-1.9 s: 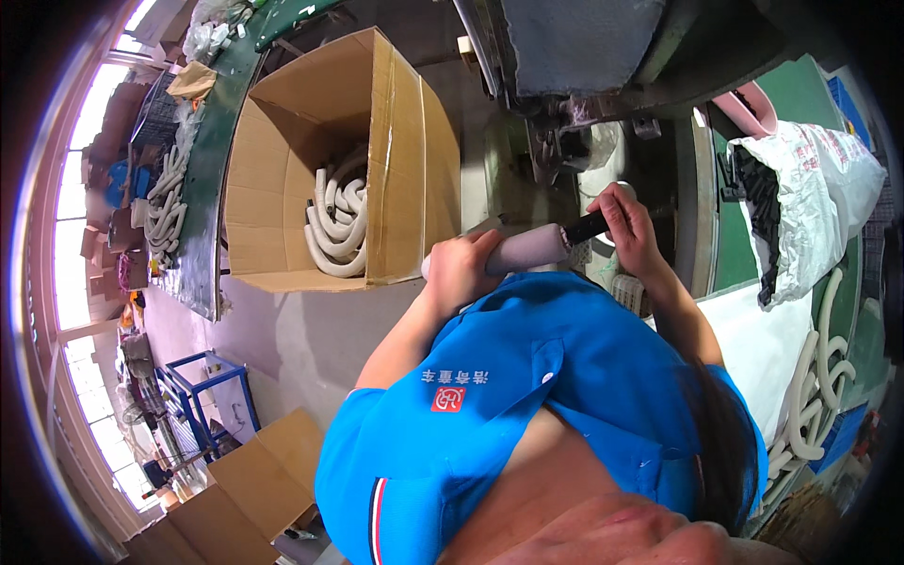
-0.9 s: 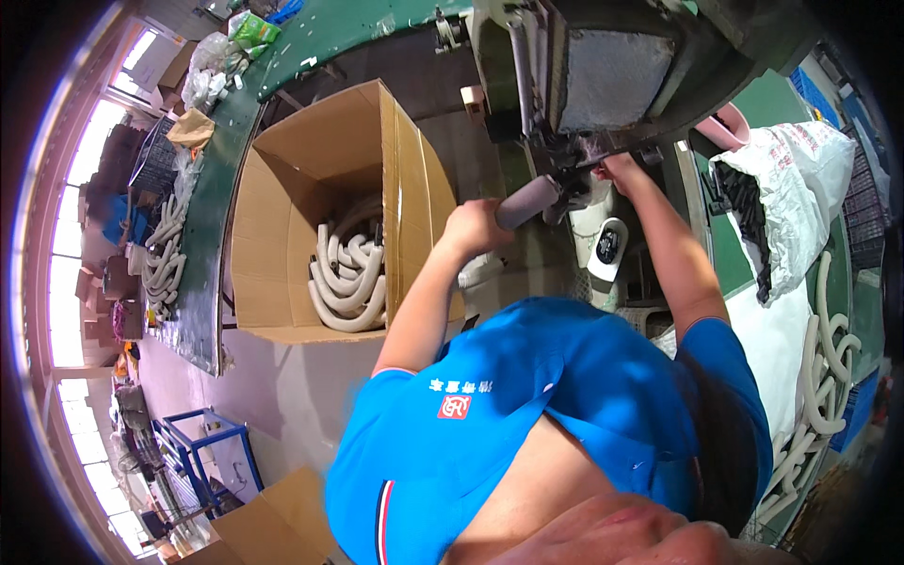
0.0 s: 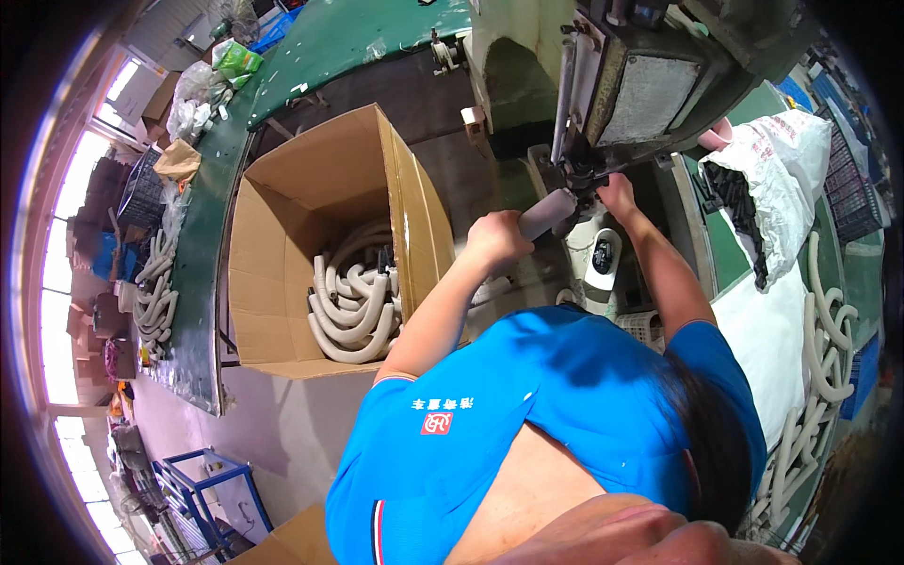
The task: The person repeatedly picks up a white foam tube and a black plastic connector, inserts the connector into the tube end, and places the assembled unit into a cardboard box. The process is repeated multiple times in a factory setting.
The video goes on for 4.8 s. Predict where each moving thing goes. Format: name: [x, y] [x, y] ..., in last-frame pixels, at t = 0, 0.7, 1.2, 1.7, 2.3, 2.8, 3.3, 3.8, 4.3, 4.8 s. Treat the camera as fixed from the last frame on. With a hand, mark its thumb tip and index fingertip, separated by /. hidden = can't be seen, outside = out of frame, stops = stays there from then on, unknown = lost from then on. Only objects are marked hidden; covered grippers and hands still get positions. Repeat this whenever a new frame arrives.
curved white foam tube: [540, 218] [496, 269] [557, 273] [581, 284] [290, 347] hidden hidden hidden hidden hidden
black plastic connector: [589, 185] [558, 224] [616, 228] [634, 248] [267, 270] hidden hidden hidden hidden hidden
curved white foam tube: hidden hidden hidden hidden hidden [792, 466] [793, 459] [856, 377] [714, 291] [630, 280]
left hand: [527, 246]/[522, 227] [493, 293]/[489, 272] [552, 297]/[544, 274] [573, 301]/[565, 280] [306, 332]/[278, 332] [496, 288]/[493, 264] [581, 291]/[580, 271] [714, 325]/[711, 318] [734, 315]/[731, 263] [626, 318]/[613, 274]
right hand: [596, 186]/[602, 184] [590, 177]/[592, 181] [603, 280]/[612, 255] [597, 297]/[617, 287] [566, 311]/[551, 300] [685, 305]/[690, 296] [768, 471]/[778, 472] [829, 404]/[830, 405] [761, 302]/[760, 300] [712, 216]/[714, 209]

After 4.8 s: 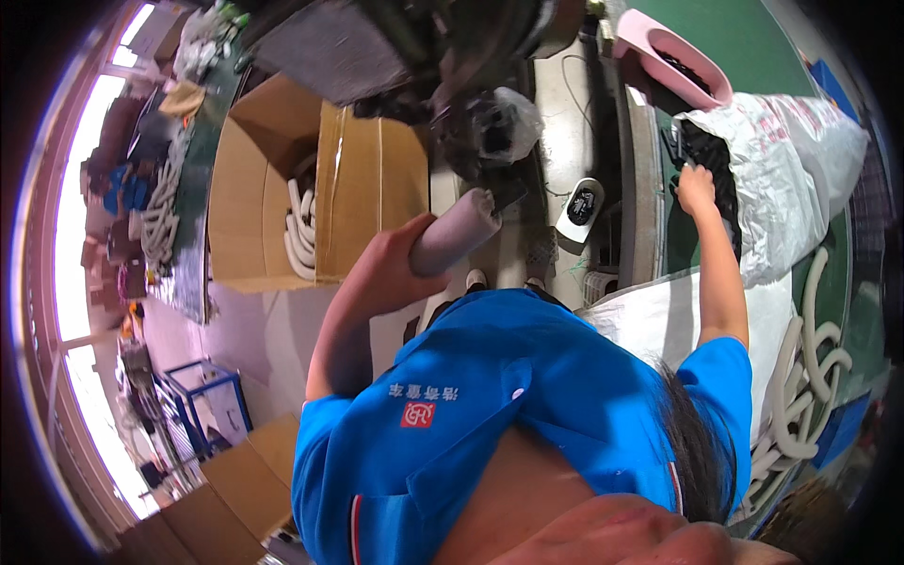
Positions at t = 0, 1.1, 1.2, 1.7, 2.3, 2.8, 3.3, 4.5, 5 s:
curved white foam tube: [449, 237] [418, 245] [412, 200] [408, 166] [413, 160] [404, 160] [349, 224] [354, 254] [364, 265]
black plastic connector: hidden [482, 205] [474, 149] [480, 127] [539, 132] [546, 133] [425, 185] [405, 200] [408, 213]
left hand: [447, 278]/[445, 228] [423, 271]/[427, 234] [422, 231]/[422, 194] [417, 195]/[419, 172] [423, 187]/[423, 168] [427, 185]/[426, 167] [367, 247]/[375, 228] [373, 279]/[373, 252] [382, 291]/[379, 265]
right hand: [681, 180]/[686, 173] [487, 164]/[484, 183] [489, 114]/[482, 135] [481, 100]/[487, 106] [515, 139]/[523, 136] [534, 123]/[543, 117] [484, 123]/[486, 121] [502, 100]/[505, 97] [500, 93]/[497, 94]

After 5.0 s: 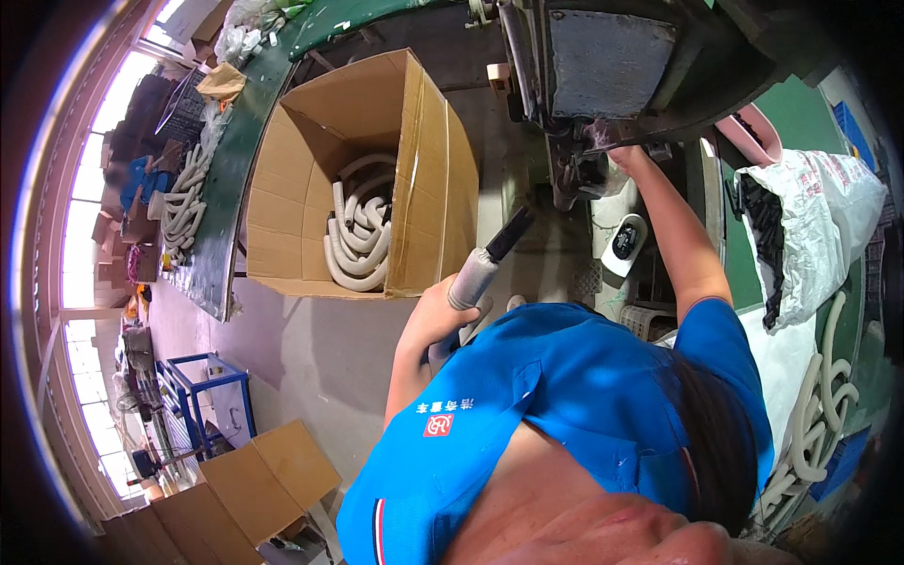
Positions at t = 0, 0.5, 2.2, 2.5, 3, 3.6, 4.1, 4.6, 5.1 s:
curved white foam tube: [469, 284] [477, 278] [518, 305] [596, 318] [620, 311] [598, 311] [587, 280] [597, 274] [588, 293]
black plastic connector: [510, 234] [525, 228] [493, 236] [448, 211] [703, 276] [691, 263] [660, 250] [624, 237] [584, 223]
black plastic connector: hidden hidden hidden hidden hidden hidden hidden [676, 223] [634, 244]
left hand: [475, 313]/[470, 284] [481, 305]/[471, 281] [502, 299]/[498, 282] [472, 252]/[487, 253] [719, 277]/[718, 238] [655, 281]/[650, 262] [609, 287]/[604, 272] [617, 285]/[614, 267] [600, 299]/[599, 284]
right hand: [593, 127]/[589, 127] [578, 152]/[577, 157] [650, 264]/[622, 263] [648, 317]/[627, 285] [564, 338]/[574, 319] [597, 323]/[594, 302] [721, 197]/[729, 196] [698, 193]/[663, 210] [637, 211]/[623, 237]

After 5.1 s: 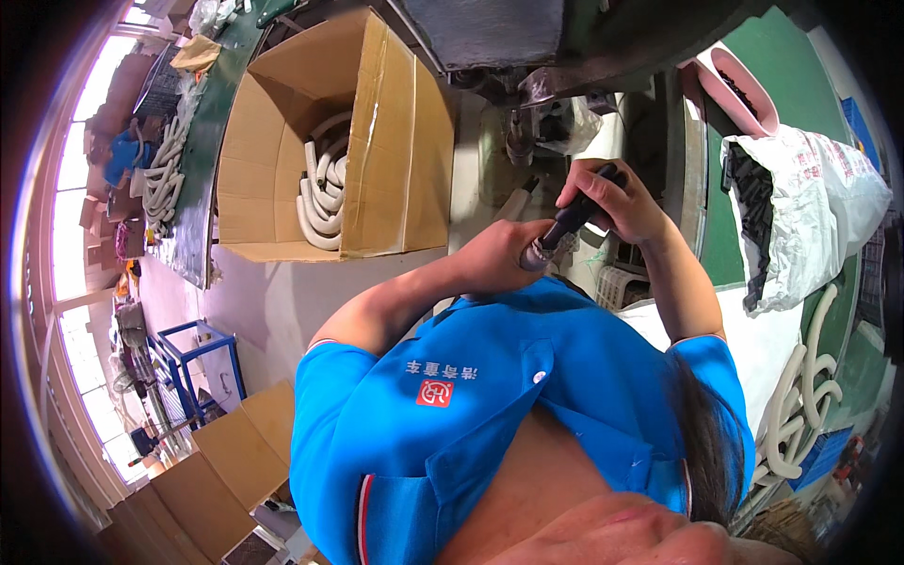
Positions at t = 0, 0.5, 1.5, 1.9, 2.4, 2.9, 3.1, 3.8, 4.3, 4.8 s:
curved white foam tube: [533, 258] [444, 229] [427, 208] [424, 202] [405, 216] [390, 254] [399, 261] [470, 314] [461, 309] [307, 279]
black plastic connector: [531, 184] [503, 190] [459, 200] [455, 202] hidden hidden hidden [643, 264] [522, 211] [409, 175]
black plastic connector: [579, 209] [541, 132] [574, 118] [561, 123] [523, 170] [479, 181] [496, 184] [548, 225] [545, 190] [278, 154]
left hand: [546, 266]/[546, 249] [512, 192]/[518, 169] [507, 175]/[516, 155] [507, 173]/[513, 158] [467, 220]/[487, 198] [443, 248]/[453, 219] [455, 260]/[469, 221] [501, 317]/[558, 209] [520, 292]/[540, 190] [303, 241]/[295, 197]
right hand: [582, 172]/[569, 201] [548, 93]/[547, 98] [564, 136]/[566, 132] [570, 118]/[572, 120] [558, 116]/[558, 115] [536, 112]/[536, 120] [535, 115]/[548, 135] [490, 298]/[505, 279] [511, 282]/[529, 250] [498, 258]/[498, 225]

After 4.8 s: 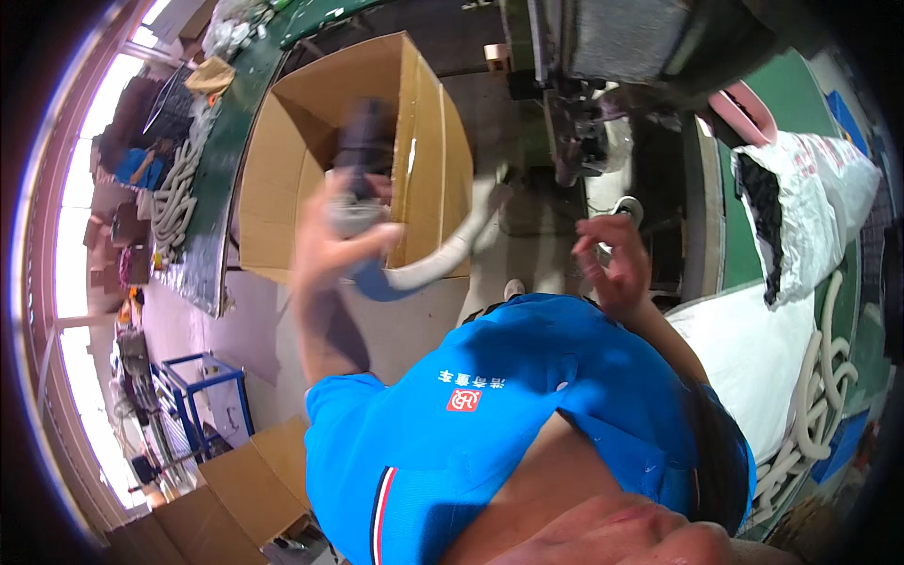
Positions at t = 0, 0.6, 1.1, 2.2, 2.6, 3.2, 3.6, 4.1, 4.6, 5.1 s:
curved white foam tube: hidden hidden [734, 492] [651, 296] [597, 242] [600, 242] [577, 274] [570, 293] [524, 245] [514, 206]
black plastic connector: hidden hidden hidden hidden hidden [694, 228] [648, 254] [634, 272] [611, 202] [583, 177]
left hand: [389, 239]/[375, 194] [363, 201]/[350, 162] [459, 208]/[462, 182] [615, 288]/[637, 243] [584, 274]/[581, 231] [580, 273]/[584, 235] [548, 297]/[555, 268] [550, 316]/[550, 292] [512, 275]/[506, 255] [502, 233]/[496, 208]
right hand: [582, 258]/[584, 226] [641, 238]/[648, 227] [726, 485]/[731, 497] [753, 274]/[753, 272] [765, 257]/[766, 256] [678, 238]/[705, 170] [654, 252]/[639, 203] [630, 259]/[609, 222] [640, 193]/[629, 184] [607, 161]/[606, 174]

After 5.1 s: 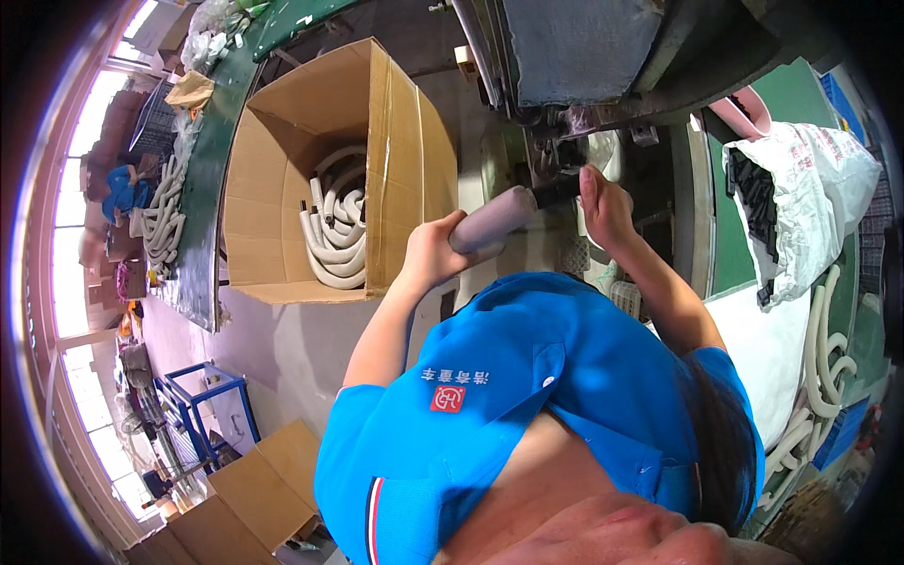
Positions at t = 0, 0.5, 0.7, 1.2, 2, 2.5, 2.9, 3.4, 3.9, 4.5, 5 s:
curved white foam tube: [487, 223] [485, 181] [494, 177] [504, 165] [512, 157] [443, 234] [481, 260] [534, 320] [492, 259] [607, 254] [580, 264]
black plastic connector: [558, 191] [560, 155] [567, 158] [584, 147] [599, 135] [514, 208] [568, 251] [586, 336] [479, 192] hidden hidden
left hand: [476, 251]/[469, 226] [473, 214]/[470, 186] [475, 210]/[473, 178] [484, 195]/[482, 174] [489, 195]/[483, 173] [426, 266]/[429, 243] [454, 283]/[460, 260] [508, 331]/[509, 309] [475, 251]/[469, 227] [602, 276]/[607, 234] [585, 292]/[588, 264]
right hand: [583, 173]/[583, 185] [582, 136]/[585, 141] [586, 139]/[588, 141] [589, 133]/[585, 145] [569, 135]/[573, 134] [569, 140]/[573, 141] [596, 170]/[572, 180] [613, 271]/[584, 308] [685, 250]/[664, 236] [560, 298]/[572, 261] [757, 280]/[759, 283]

